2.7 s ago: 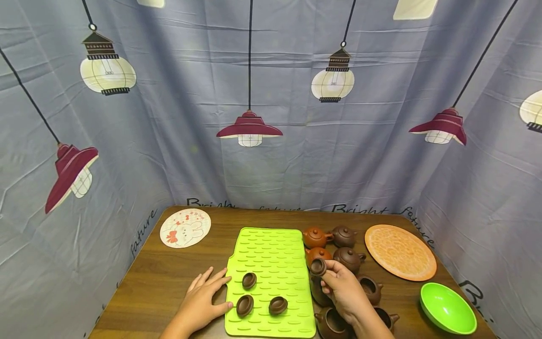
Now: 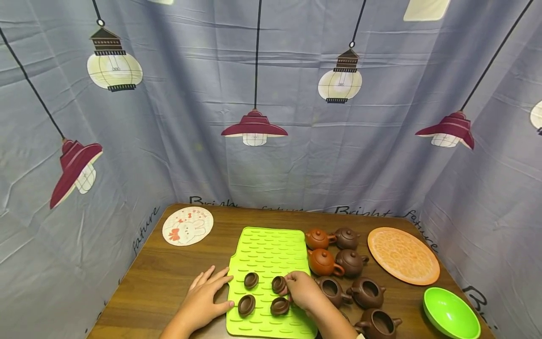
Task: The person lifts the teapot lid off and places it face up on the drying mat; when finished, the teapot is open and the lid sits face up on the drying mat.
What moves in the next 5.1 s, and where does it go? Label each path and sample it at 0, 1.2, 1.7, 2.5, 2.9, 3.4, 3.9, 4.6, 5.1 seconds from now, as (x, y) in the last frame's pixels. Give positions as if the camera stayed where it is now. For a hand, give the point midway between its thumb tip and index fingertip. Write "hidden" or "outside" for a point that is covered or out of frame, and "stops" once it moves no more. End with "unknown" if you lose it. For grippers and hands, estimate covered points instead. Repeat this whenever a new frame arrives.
orange-red clay teapot lid: (322, 255) (322, 255) (320, 255) (320, 255) (321, 253) (321, 246) (316, 250) (299, 251) (281, 249)
right hand: (289, 284) (316, 263) (327, 257) (328, 256) (331, 254) (333, 251) (323, 253) (304, 253) (286, 251)

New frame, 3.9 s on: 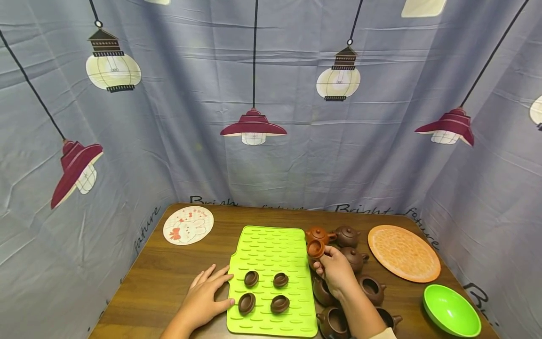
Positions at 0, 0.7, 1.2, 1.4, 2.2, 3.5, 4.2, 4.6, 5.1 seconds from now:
orange-red clay teapot lid: (316, 249) (299, 250) (281, 248) (272, 249) (255, 255) stops
right hand: (323, 251) (304, 251) (286, 250) (279, 252) (263, 256) (268, 252) (288, 242) (304, 244) (331, 248)

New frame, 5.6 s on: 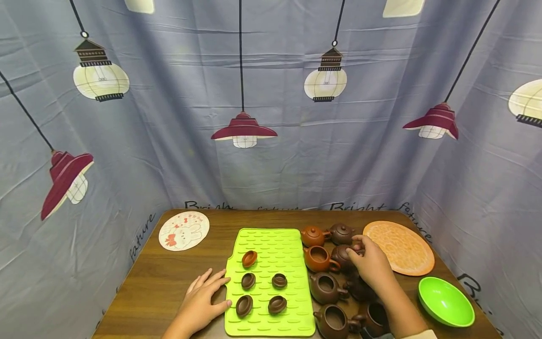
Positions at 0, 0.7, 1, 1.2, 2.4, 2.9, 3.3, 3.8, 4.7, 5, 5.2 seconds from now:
dark brown teapot lid: (346, 251) (345, 251) (345, 251) (344, 250) (339, 246) (332, 246) (323, 244) (305, 242) (279, 248) (277, 253) (276, 255)
right hand: (354, 246) (354, 250) (351, 251) (352, 251) (350, 249) (339, 249) (327, 245) (309, 244) (287, 251) (284, 256) (284, 257)

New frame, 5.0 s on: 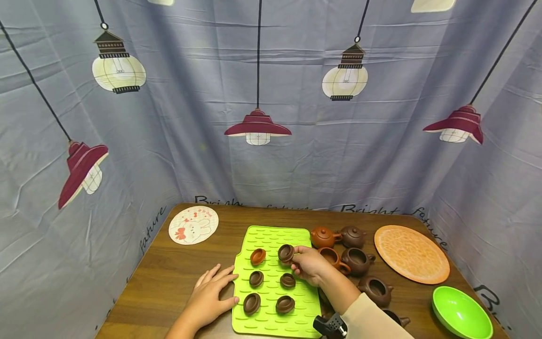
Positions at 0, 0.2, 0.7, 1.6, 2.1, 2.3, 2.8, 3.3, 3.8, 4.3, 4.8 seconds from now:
right hand: (294, 256) (293, 258) (293, 262) (293, 259) (299, 258) (300, 256) (315, 241) (325, 233) (326, 233) stops

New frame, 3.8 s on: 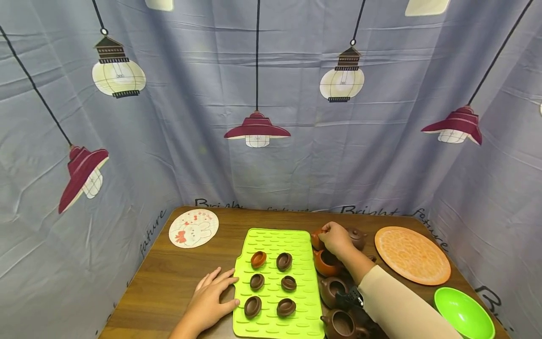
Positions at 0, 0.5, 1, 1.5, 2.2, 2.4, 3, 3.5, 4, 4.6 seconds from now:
small orange-red clay teapot lid: (320, 234) (321, 233) (320, 232) (320, 230) (321, 231) (321, 230) (314, 228) (300, 229) (287, 228) (271, 228)
right hand: (326, 235) (328, 236) (329, 234) (329, 230) (331, 232) (330, 231) (321, 229) (308, 229) (294, 229) (278, 229)

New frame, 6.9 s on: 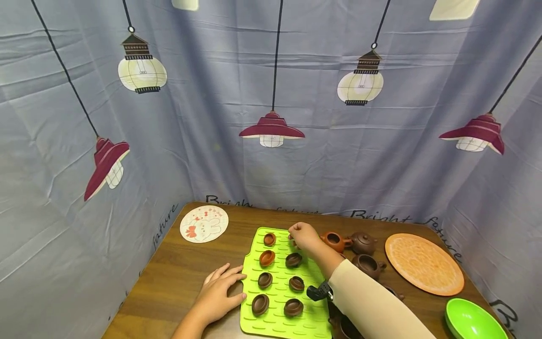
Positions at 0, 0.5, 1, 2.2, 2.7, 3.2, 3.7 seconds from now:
right hand: (295, 232) (319, 235) (349, 232) (371, 238) stops

